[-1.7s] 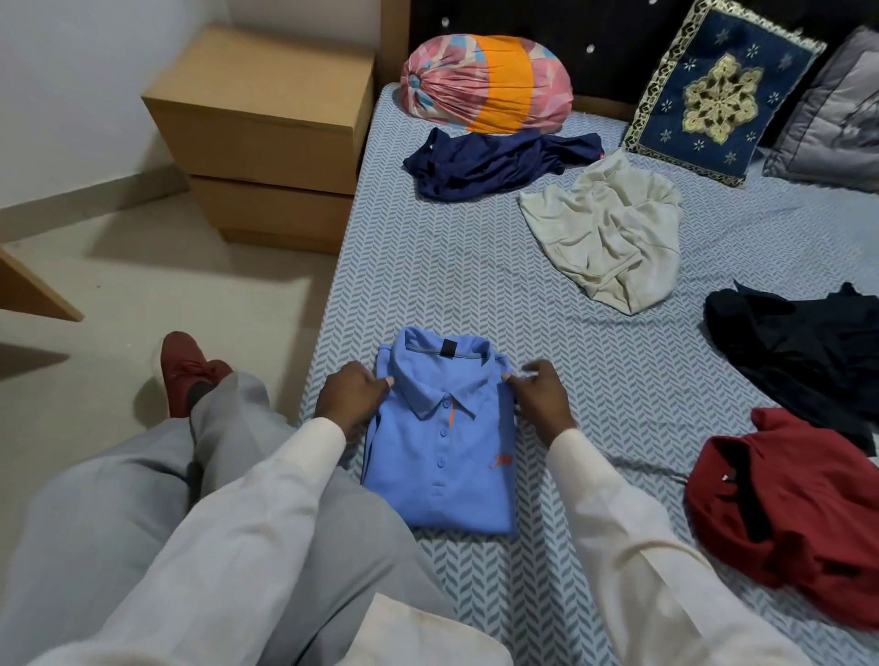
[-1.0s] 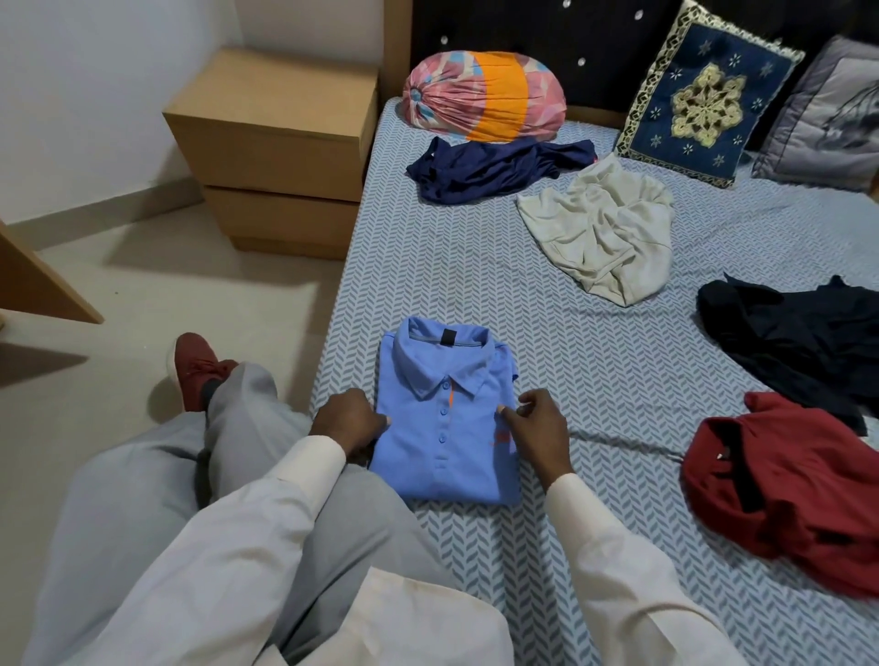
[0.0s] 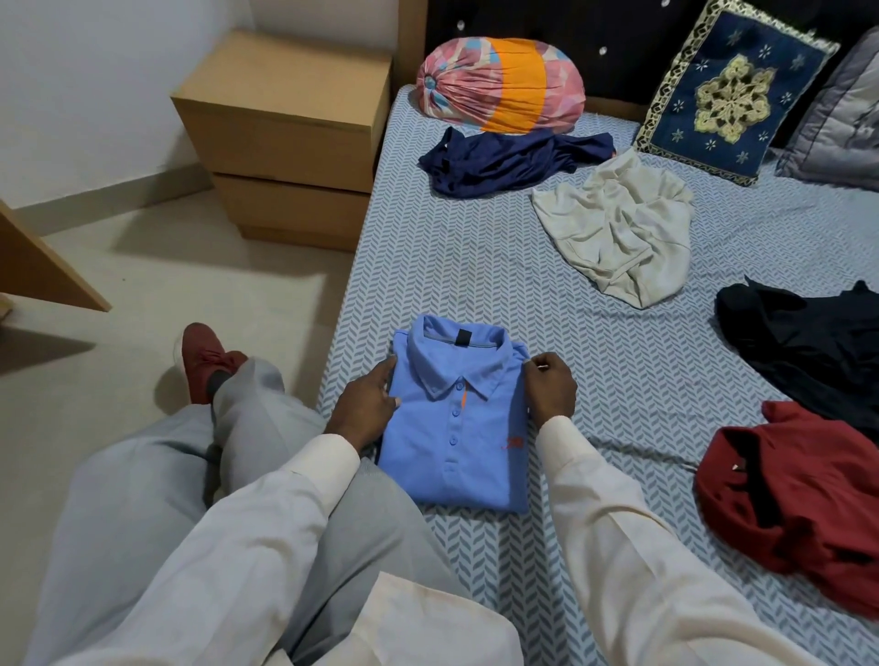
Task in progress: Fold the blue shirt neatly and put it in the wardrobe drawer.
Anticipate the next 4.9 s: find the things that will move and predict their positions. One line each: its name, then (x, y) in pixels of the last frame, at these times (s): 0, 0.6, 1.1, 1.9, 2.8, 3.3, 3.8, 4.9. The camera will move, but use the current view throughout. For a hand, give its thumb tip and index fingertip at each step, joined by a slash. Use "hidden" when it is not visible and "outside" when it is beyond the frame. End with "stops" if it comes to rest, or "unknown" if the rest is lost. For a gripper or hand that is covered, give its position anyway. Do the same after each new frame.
light blue polo shirt: (457, 417) (458, 417) (460, 415) (367, 308) hidden hidden outside outside
left hand: (395, 399)/(396, 356) (409, 453)/(381, 451) (419, 397)/(412, 346) (326, 303)/(339, 244) outside unknown
right hand: (531, 365)/(530, 371) (496, 433)/(514, 452) (497, 395)/(505, 363) (420, 316)/(425, 265) outside unknown

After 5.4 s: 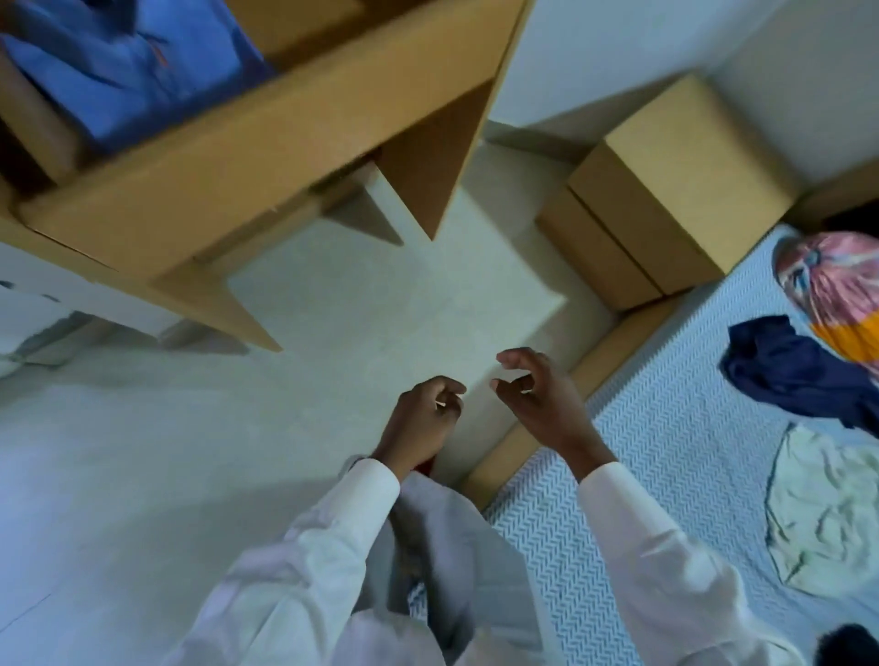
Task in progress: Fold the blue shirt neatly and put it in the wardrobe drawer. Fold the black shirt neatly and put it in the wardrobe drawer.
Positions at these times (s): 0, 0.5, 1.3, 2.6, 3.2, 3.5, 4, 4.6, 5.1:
black shirt: (849, 648) (849, 648) (849, 648) outside (711, 613) (691, 589) (759, 578) (673, 509) (655, 542)
left hand: (456, 402)/(467, 393) (520, 426)/(528, 422) (677, 647)/(701, 627) (669, 622)/(698, 589) (628, 512)/(630, 503) (692, 494)/(700, 477) outside (593, 516)/(618, 492) (602, 513)/(617, 500)
right hand: (497, 384)/(500, 363) (566, 449)/(570, 441) outside (746, 608)/(742, 592) (627, 582)/(650, 571) (650, 554)/(645, 561) (842, 634)/(845, 610) (647, 577)/(656, 570) outside/(707, 661)

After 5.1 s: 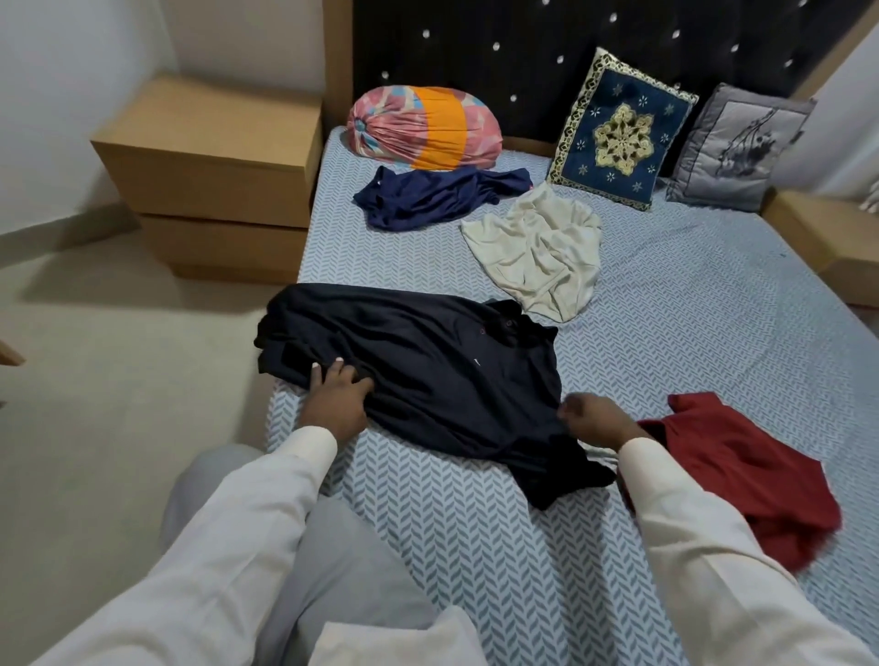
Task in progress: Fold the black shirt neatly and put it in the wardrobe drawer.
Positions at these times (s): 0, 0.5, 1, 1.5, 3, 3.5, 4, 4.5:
black shirt: (426, 378) (413, 380) (492, 326) (437, 333) (433, 334) (431, 330) (450, 354) (446, 377)
left hand: (361, 407)/(368, 383) (308, 436)/(316, 420) (389, 283)/(414, 280) (336, 242)/(318, 236) (322, 410)/(306, 401) (297, 370)/(304, 383) (318, 393)/(323, 403) (284, 382)/(284, 388)
right hand: (566, 423)/(561, 422) (505, 446)/(507, 431) (645, 256)/(611, 235) (581, 241)/(601, 237) (528, 337)/(542, 352) (481, 414)/(496, 391) (604, 418)/(605, 410) (504, 448)/(506, 432)

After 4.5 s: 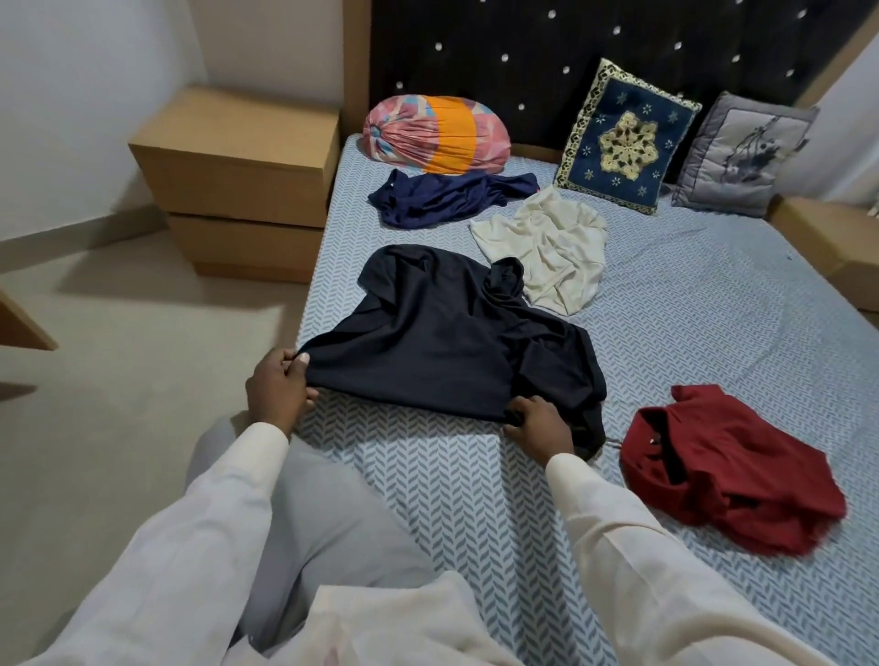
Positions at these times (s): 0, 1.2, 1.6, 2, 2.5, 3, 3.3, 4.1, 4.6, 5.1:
black shirt: (453, 343) (483, 78) (456, 199) (447, 292) (445, 371) (450, 397) (454, 393) (468, 392) (465, 391) (478, 386)
left hand: (302, 355)/(302, 362) outside (317, 216)/(317, 205) (305, 371)/(314, 373) (301, 450)/(301, 436) (307, 492)/(304, 488) (371, 435)/(381, 401) (434, 433)/(421, 366) (451, 410)/(431, 344) (450, 412)/(435, 345)
right hand: (509, 429)/(511, 414) (631, 87)/(649, 31) (567, 242)/(569, 235) (549, 371)/(541, 357) (579, 458)/(574, 441) (562, 533)/(568, 529) (576, 468)/(596, 482) (615, 408)/(626, 404) (591, 352)/(598, 366) (650, 382)/(656, 374)

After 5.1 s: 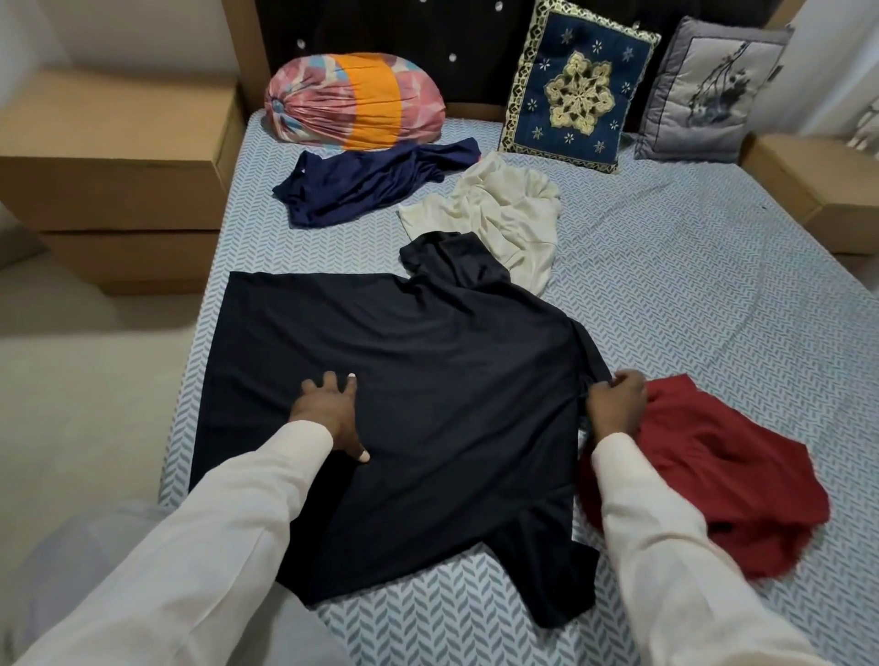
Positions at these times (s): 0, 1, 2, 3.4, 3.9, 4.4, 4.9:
black shirt: (405, 419) (396, 430) (392, 443) (386, 380) (394, 373) stops
left hand: (370, 458)/(351, 373) (299, 581)/(284, 546) (210, 578)/(219, 541) (232, 456)/(198, 439) (276, 453)/(264, 406) (326, 439)/(305, 398) (269, 395)/(255, 386)
right hand: (606, 391)/(614, 379) (599, 464)/(591, 480) (496, 550)/(533, 510) (457, 484)/(482, 449) (501, 372)/(494, 370) (553, 408)/(578, 401) (474, 360)/(484, 345)

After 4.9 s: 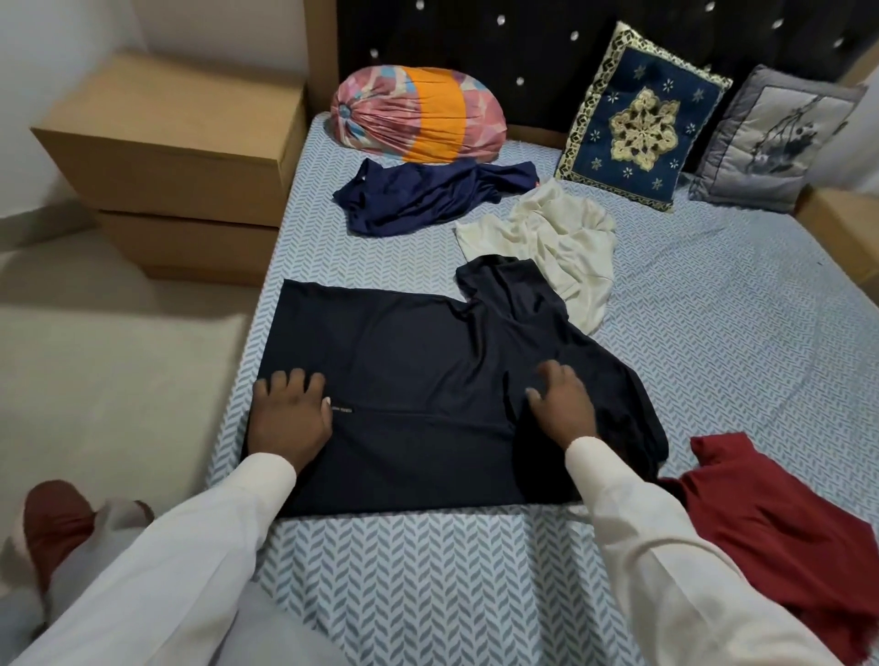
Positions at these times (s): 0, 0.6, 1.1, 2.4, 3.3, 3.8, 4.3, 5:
black shirt: (446, 398) (413, 411) (423, 404) (441, 421) (434, 425) stops
left hand: (322, 408)/(307, 396) (302, 291)/(315, 275) (278, 317)/(289, 316) (393, 396)/(370, 353) stops
right hand: (531, 394)/(541, 379) (482, 304)/(478, 301) (496, 334)/(496, 328) (603, 389)/(629, 389) (573, 341)/(588, 338) (583, 345)/(600, 339) (610, 377)/(630, 356) (568, 371)/(584, 364)

